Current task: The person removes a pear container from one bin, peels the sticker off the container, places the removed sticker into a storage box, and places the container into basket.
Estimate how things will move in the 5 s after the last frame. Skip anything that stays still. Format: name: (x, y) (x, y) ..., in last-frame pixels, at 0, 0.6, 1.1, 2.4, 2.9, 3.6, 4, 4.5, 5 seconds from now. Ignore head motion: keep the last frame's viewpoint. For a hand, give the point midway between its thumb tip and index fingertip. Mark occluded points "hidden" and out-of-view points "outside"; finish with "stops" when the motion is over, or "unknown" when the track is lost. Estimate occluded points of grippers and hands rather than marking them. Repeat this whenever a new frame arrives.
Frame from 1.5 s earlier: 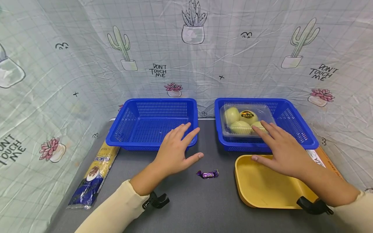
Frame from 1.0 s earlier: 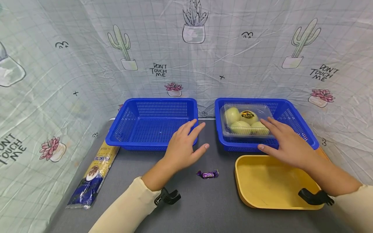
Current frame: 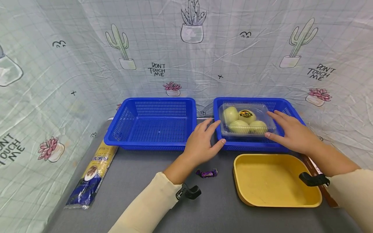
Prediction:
right hand: (266, 124) (270, 118) (271, 114) (270, 113) (267, 112) (265, 111) (263, 111) (261, 111) (263, 109)

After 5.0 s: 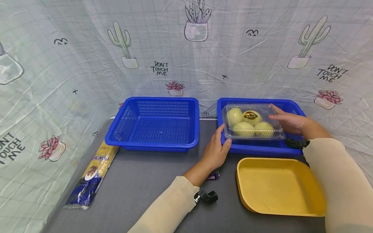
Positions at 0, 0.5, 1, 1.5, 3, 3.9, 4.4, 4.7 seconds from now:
clear plastic container of pears: (253, 122) (253, 121) (255, 119) (255, 119) (261, 118) (252, 123) (239, 126) (231, 129)
black and gold sticker: (251, 116) (250, 115) (250, 112) (250, 111) (258, 108) (248, 112) (236, 116) (229, 118)
left hand: (227, 132) (226, 131) (226, 131) (227, 131) (225, 117) (219, 108) (206, 107) (197, 107)
right hand: (269, 111) (270, 111) (271, 107) (271, 104) (283, 101) (275, 105) (266, 110) (259, 113)

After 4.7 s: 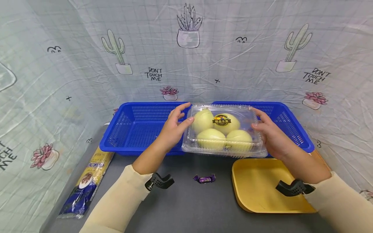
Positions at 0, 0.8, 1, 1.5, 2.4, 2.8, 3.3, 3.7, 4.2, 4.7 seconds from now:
clear plastic container of pears: (224, 131) (189, 149) (181, 154) (167, 165) (149, 186) (143, 191) (141, 190) stops
black and gold sticker: (221, 120) (189, 138) (181, 143) (167, 154) (149, 175) (144, 181) (142, 180) stops
left hand: (191, 110) (161, 121) (155, 127) (138, 135) (123, 158) (122, 165) (123, 169) (126, 171) (128, 173) (127, 174)
right hand: (250, 115) (219, 132) (212, 137) (199, 146) (178, 168) (173, 172) (170, 173) (168, 173) (168, 173) (167, 168)

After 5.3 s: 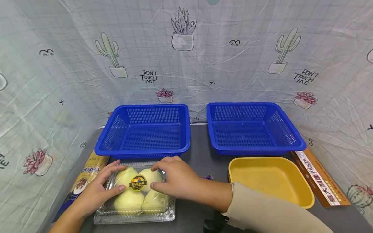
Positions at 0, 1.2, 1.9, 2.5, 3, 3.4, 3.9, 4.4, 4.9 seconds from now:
black and gold sticker: (138, 183) (137, 183) (136, 185) (134, 186) (136, 189) (142, 193) (170, 189) (213, 181) (250, 179)
right hand: (150, 179) (138, 184) (138, 185) (138, 184) (139, 189) (146, 187) (174, 181) (218, 174) (254, 174)

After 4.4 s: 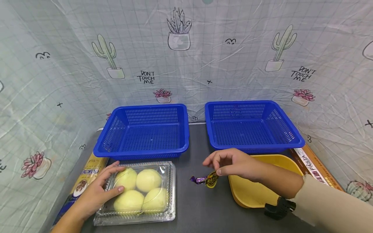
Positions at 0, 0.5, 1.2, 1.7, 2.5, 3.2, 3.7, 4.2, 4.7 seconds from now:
black and gold sticker: (212, 180) (249, 177) (260, 185) (260, 184) (256, 183) stops
left hand: (123, 178) (123, 178) (123, 178) (123, 177) (111, 168) (98, 156) (98, 149) (101, 144) (103, 144)
right hand: (216, 173) (253, 172) (262, 180) (261, 179) (247, 173) (218, 171) (197, 173) (178, 171) (166, 171)

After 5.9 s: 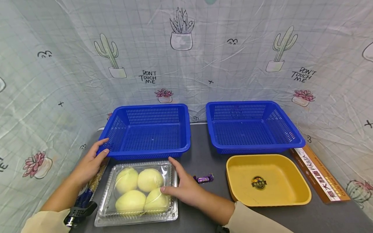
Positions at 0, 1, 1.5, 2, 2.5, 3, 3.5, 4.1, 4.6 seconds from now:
clear plastic container of pears: (139, 193) (140, 195) (139, 196) (140, 189) (142, 176) (142, 154) (145, 130) (147, 122) (149, 123)
right hand: (163, 172) (165, 175) (167, 173) (170, 165) (173, 151) (174, 131) (173, 111) (170, 106) (169, 107)

